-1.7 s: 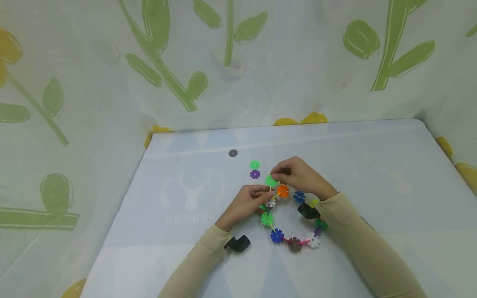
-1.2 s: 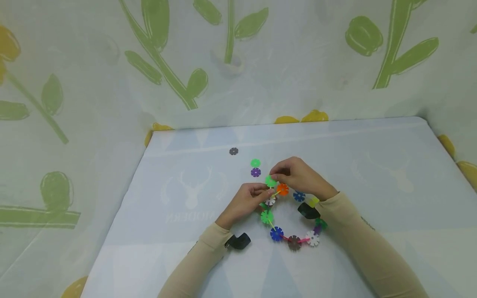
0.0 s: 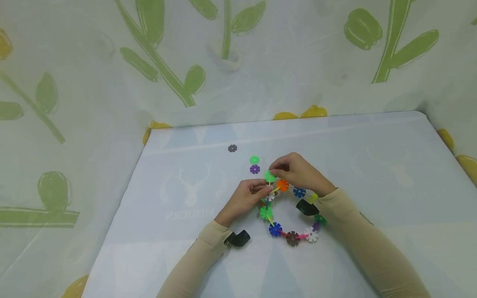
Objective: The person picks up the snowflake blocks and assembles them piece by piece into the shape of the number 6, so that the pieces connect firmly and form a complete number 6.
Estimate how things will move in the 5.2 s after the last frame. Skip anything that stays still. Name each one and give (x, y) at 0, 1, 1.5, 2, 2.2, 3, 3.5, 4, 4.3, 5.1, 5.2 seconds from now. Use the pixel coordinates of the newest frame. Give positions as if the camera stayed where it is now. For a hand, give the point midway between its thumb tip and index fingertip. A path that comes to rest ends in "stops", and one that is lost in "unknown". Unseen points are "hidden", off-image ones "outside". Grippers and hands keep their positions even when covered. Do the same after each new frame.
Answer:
multicolored snowflake block assembly: (292, 212) (293, 209) (287, 207) (285, 210) (284, 212) (268, 213) (263, 213) (263, 215) (264, 215) (268, 217) (269, 218)
left hand: (272, 188) (270, 187) (266, 186) (265, 186) (266, 187) (260, 180) stops

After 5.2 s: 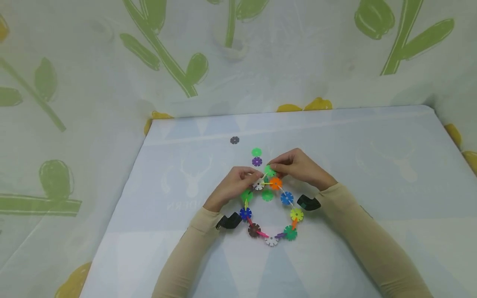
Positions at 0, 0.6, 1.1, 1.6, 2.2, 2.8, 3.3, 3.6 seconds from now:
light green snowflake block: (270, 171) (262, 177) (262, 176) (262, 177) stops
purple snowflake block: (257, 161) (257, 161) (259, 163) (271, 167) (264, 171) stops
right hand: (268, 168) (259, 155) (257, 165) (270, 167) (264, 172) (264, 173) (262, 168) (262, 157)

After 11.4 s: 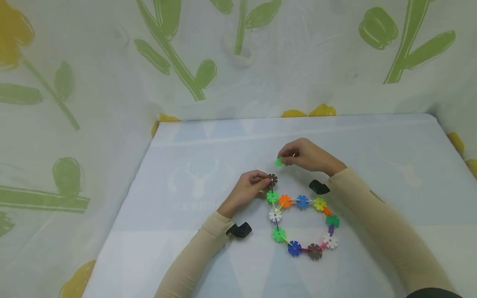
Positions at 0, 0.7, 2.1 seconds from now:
light green snowflake block: (279, 161) (281, 172) (278, 180)
right hand: (278, 161) (282, 173) (280, 181)

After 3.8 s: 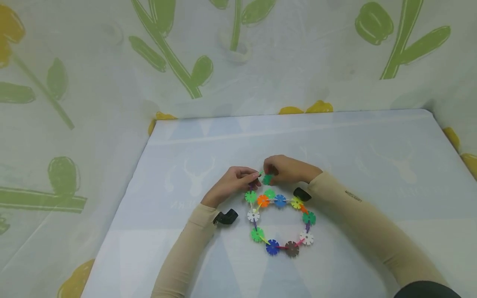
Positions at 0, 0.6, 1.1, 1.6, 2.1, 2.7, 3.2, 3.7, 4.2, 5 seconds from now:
dark green snowflake block: (267, 179) (272, 169) (268, 170) (268, 171) (268, 174) (263, 176) stops
light green snowflake block: (270, 194) (270, 194) (270, 194) (270, 194) (270, 194) (270, 194) (270, 194) (270, 192) (274, 175) (271, 172)
right hand: (267, 180) (271, 167) (267, 168) (265, 168) (264, 171) (270, 171) (269, 192) (270, 193) (273, 178) (271, 174)

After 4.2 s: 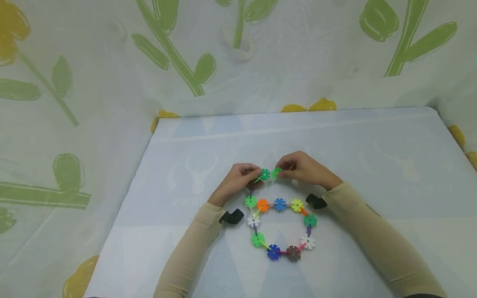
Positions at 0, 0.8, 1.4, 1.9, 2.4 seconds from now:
light green snowflake block: (251, 201) (251, 202) (252, 203) (254, 204) (260, 194)
purple snowflake block: (251, 192) (251, 193) (252, 194) (253, 195) (263, 186)
brown snowflake block: (253, 184) (253, 185) hidden hidden (265, 178)
light green snowflake block: (258, 179) (259, 180) (260, 180) (266, 177) (271, 174)
dark green snowflake block: (265, 175) (266, 176) (268, 176) (268, 178) (277, 169)
light green snowflake block: (277, 173) (274, 170) (274, 171) (273, 173) (283, 164)
right hand: (276, 176) (274, 172) (273, 174) (273, 176) (282, 168)

